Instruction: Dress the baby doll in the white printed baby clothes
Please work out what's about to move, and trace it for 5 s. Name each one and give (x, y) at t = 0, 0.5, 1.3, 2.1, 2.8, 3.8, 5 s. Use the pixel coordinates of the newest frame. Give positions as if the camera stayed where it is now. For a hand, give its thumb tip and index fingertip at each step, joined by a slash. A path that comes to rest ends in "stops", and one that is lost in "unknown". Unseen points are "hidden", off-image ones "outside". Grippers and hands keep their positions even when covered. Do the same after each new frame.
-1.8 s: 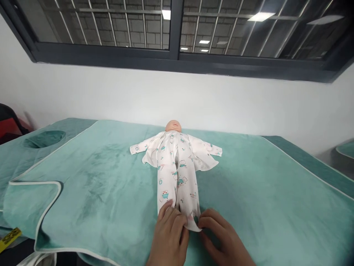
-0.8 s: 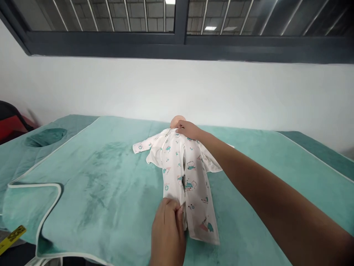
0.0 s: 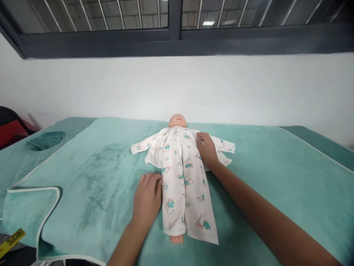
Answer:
left hand: (160, 182)/(164, 181) (164, 166)/(167, 159) (158, 177)/(162, 179) (159, 177)/(161, 180) (159, 175)/(160, 178) (158, 175)/(160, 178) (160, 168)/(162, 164)
right hand: (196, 140)/(193, 138) (193, 174)/(186, 170) (201, 179)/(192, 180) (218, 160)/(223, 154) (208, 139)/(208, 141) (182, 130)/(177, 128) (175, 124)/(168, 125)

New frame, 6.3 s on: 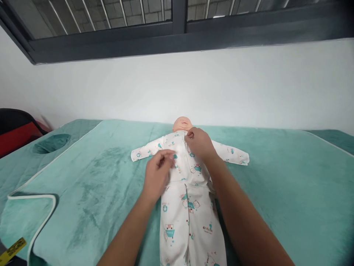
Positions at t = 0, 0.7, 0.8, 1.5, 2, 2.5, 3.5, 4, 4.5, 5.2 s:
left hand: (172, 157)/(175, 155) (180, 130)/(182, 132) (180, 129)/(181, 131) (183, 131)/(184, 131) (184, 131)/(183, 132) (184, 130)/(184, 132) (182, 133)/(182, 129) (183, 140)/(182, 144) (182, 142)/(180, 145) (184, 141)/(183, 144)
right hand: (191, 137)/(189, 138) (190, 136)/(191, 139) (190, 134)/(191, 137) (188, 131)/(186, 133) (186, 132)/(185, 132) (184, 134)/(181, 137) (188, 134)/(186, 132) (185, 150)/(190, 149) (185, 150)/(188, 149) (188, 141)/(189, 147)

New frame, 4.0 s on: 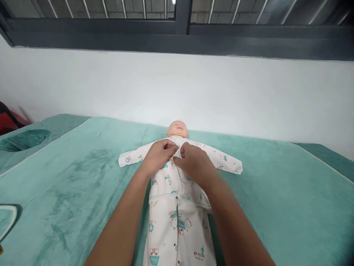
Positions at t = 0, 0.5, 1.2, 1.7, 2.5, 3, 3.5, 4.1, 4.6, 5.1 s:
left hand: (178, 147)/(176, 152) (176, 149)/(173, 153) (178, 148)/(177, 152) (181, 148)/(178, 152) (183, 149)/(177, 150) (179, 149)/(177, 148) (177, 154)/(175, 154) (176, 169)/(172, 171) (175, 165)/(174, 167) (179, 165)/(176, 165)
right hand: (178, 158)/(184, 158) (179, 158)/(182, 157) (183, 148)/(184, 155) (179, 154)/(181, 153) (178, 158)/(179, 154) (183, 155)/(180, 152) (182, 156)/(184, 159) (184, 173)/(186, 176) (182, 170)/(184, 174) (180, 162)/(185, 174)

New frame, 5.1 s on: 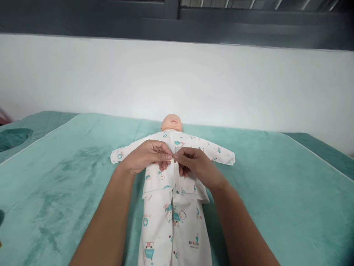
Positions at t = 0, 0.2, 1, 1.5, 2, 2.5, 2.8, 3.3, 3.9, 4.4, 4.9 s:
white printed baby shirt: (173, 160) (173, 160) (175, 160) (174, 160) (174, 160) (174, 160) (174, 160) (175, 165) (172, 169) (167, 169) (164, 172)
left hand: (173, 158)/(170, 158) (174, 159)/(169, 158) (174, 157)/(173, 155) (174, 157)/(172, 156) (170, 161)/(172, 155) (171, 158)/(171, 154) (174, 157)/(172, 155) (170, 159)/(169, 159) (142, 200)/(145, 198) (136, 204)/(138, 204) (137, 203)/(139, 203)
right hand: (173, 155)/(178, 166) (174, 153)/(179, 164) (177, 156)/(177, 162) (175, 164)/(175, 160) (174, 164)/(176, 159) (175, 159)/(176, 158) (177, 156)/(177, 157) (177, 169)/(178, 168) (200, 203)/(196, 197) (207, 203)/(207, 203) (186, 179)/(181, 163)

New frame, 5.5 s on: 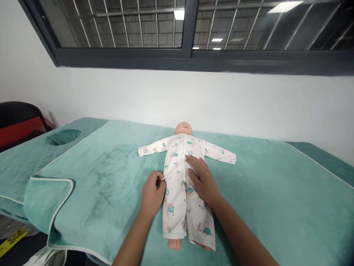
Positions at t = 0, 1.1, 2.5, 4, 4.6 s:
left hand: (161, 182)/(163, 181) (138, 150)/(140, 146) (174, 244)/(185, 245) (174, 241)/(181, 235) (172, 238)/(181, 225)
right hand: (190, 170)/(184, 161) (232, 152)/(231, 149) (224, 257)/outside (180, 191)/(179, 189) (186, 211)/(179, 201)

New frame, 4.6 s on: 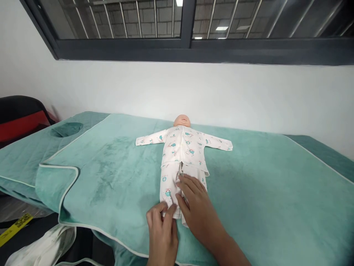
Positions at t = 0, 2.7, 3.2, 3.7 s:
bundle of white clothes: (43, 249) (161, 158) (252, 153) (237, 168)
left hand: (167, 216)/(176, 205) (167, 185)/(156, 160) (153, 202)/(155, 186) (152, 194)/(150, 179)
right hand: (181, 193)/(174, 185) (156, 196)/(180, 147) (243, 152)/(249, 135) (243, 175)/(244, 159)

